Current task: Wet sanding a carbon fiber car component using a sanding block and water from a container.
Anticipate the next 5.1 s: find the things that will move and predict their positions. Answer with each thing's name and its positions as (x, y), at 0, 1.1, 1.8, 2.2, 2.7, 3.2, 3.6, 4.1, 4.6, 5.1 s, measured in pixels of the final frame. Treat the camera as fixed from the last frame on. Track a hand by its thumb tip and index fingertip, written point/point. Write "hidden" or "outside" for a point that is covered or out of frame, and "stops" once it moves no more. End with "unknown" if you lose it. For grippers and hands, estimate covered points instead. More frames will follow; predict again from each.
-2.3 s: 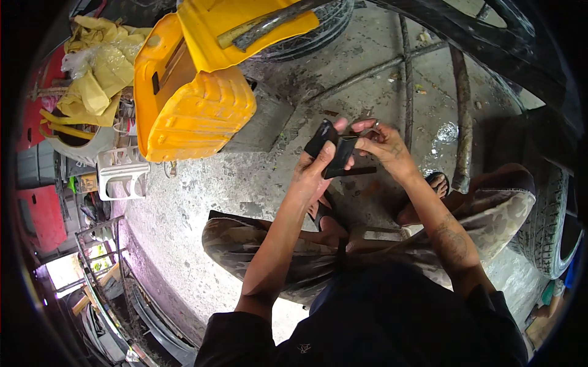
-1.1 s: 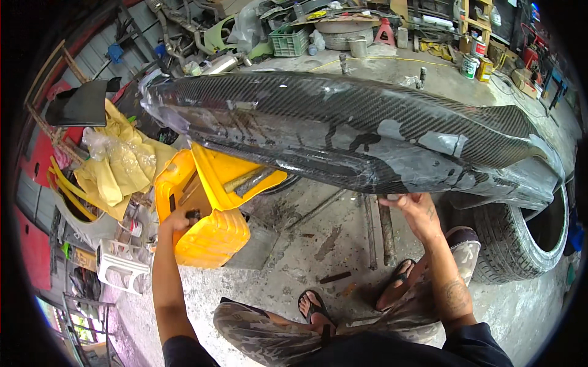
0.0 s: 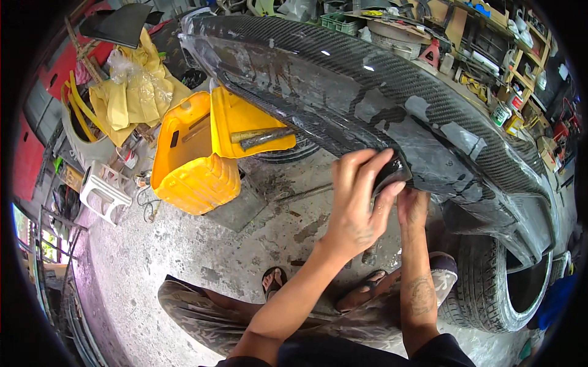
black sandpaper sheet: (390, 172) (347, 150) (343, 150) (349, 157) (343, 127) (351, 134) (342, 135) (338, 133) (353, 143) (347, 135)
left hand: (397, 182)/(388, 152) (364, 143)/(344, 137) (358, 146)/(341, 140) (365, 149)/(350, 142) (347, 142)/(375, 142) (349, 141)/(368, 143) (340, 139)/(356, 143) (335, 142)/(350, 147) (348, 144)/(361, 153) (348, 144)/(363, 150)
right hand: (417, 178)/(419, 159) (420, 184)/(412, 166) (415, 187)/(410, 167) (417, 187)/(408, 169) (408, 189)/(402, 171) (385, 201)/(393, 192) (389, 198)/(392, 188) (391, 197)/(394, 187) (390, 198)/(393, 188) (386, 198)/(394, 186)

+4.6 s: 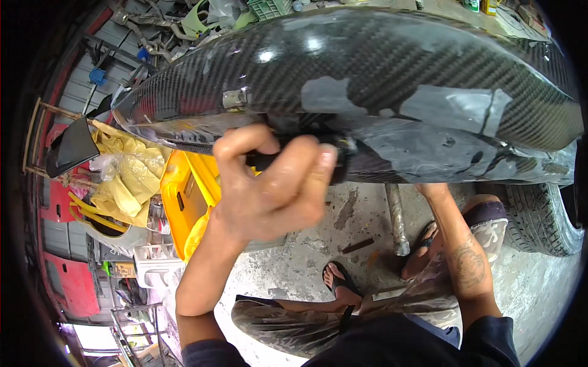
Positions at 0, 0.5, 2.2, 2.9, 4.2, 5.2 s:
black sandpaper sheet: (299, 156) (286, 151) (218, 215) (214, 212) (342, 237) (359, 231)
left hand: (297, 157)/(310, 168) (298, 156)/(312, 161) (223, 203)/(226, 200) (219, 190)/(225, 193) (357, 238)/(343, 231) (302, 226)/(298, 219)
right hand: (404, 151)/(403, 139) (400, 154)/(403, 136) (484, 119)/(452, 106) (478, 245)/(465, 238) (354, 222)/(337, 227) (358, 224)/(364, 224)

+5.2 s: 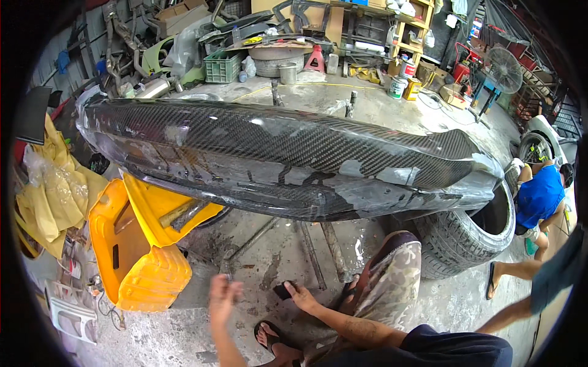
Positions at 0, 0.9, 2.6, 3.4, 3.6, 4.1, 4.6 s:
black sandpaper sheet: (284, 291) (243, 295) (284, 283) (277, 287) (275, 288) (272, 287) (270, 286)
long brown sanding stick: hidden (98, 244) (267, 299) (268, 287) (267, 289) (265, 287) (265, 283)
left hand: (232, 285)/(226, 279) (103, 236)/(108, 241) (254, 290)/(261, 279) (261, 284)/(259, 272) (260, 285)/(263, 272) (257, 284)/(263, 274) (268, 286)/(262, 274)
right hand: (283, 283)/(286, 285) (241, 279)/(239, 286) (294, 261)/(289, 271) (284, 266)/(287, 271) (282, 267)/(285, 272) (277, 267)/(280, 271) (271, 273)/(268, 279)

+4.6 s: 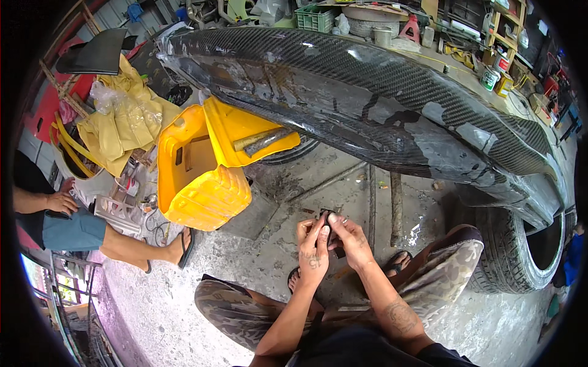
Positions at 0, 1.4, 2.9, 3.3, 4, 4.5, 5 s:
black sandpaper sheet: (328, 228) (358, 178) (354, 164) (360, 172) (370, 187) (362, 185) (258, 193)
left hand: (326, 227)/(324, 214) (366, 169)/(358, 154) (357, 163)/(348, 150) (365, 171)/(357, 159) (375, 174)/(366, 157) (366, 173)/(356, 156) (265, 182)/(256, 173)
right hand: (333, 215)/(328, 221) (416, 167)/(416, 149) (433, 169)/(422, 148) (433, 174)/(421, 154) (428, 173)/(420, 160) (418, 173)/(412, 154) (411, 170)/(406, 153)

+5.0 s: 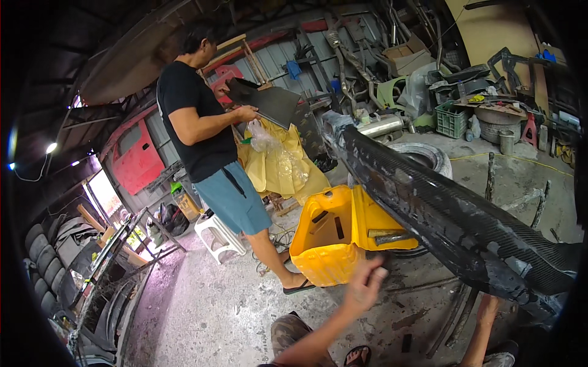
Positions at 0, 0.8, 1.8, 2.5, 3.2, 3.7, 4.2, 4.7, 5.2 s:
black sandpaper sheet: (375, 273) hidden (352, 231) (404, 318) (447, 288) (422, 298) (421, 313) (420, 317) (420, 320)
left hand: (383, 268)/(380, 259) (321, 255)/(319, 256) (352, 230)/(354, 225) (405, 316)/(405, 309) (450, 287)/(447, 273) (423, 299)/(422, 290) (422, 313)/(422, 305) (422, 316)/(421, 308) (421, 319)/(421, 311)

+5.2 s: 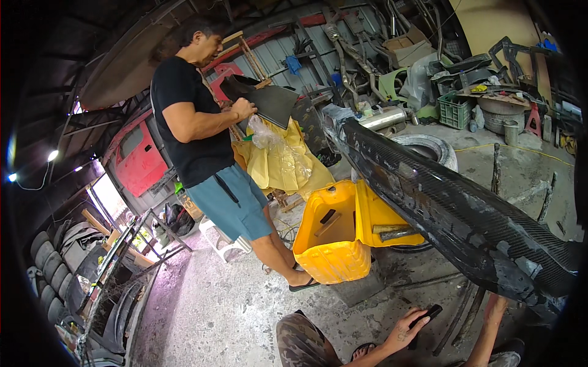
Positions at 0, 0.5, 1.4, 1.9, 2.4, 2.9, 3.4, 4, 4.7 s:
black sandpaper sheet: (425, 317) (425, 319) (326, 209) (328, 217) (329, 198) (338, 214) (356, 225) (391, 246) (404, 323)
left hand: (427, 316)/(427, 307) (426, 319)/(425, 311) (324, 198)/(301, 192) (334, 211)/(325, 203) (327, 197)/(307, 179) (335, 211)/(330, 208) (348, 238)/(347, 233) (392, 252)/(396, 243) (405, 312)/(413, 310)
right hand: (502, 290)/(508, 271) (503, 287)/(509, 269) (505, 286)/(509, 268) (505, 285)/(511, 269) (510, 294)/(513, 275) (514, 295)/(513, 277) (509, 305)/(508, 290) (483, 294)/(479, 290) (417, 316)/(424, 307)

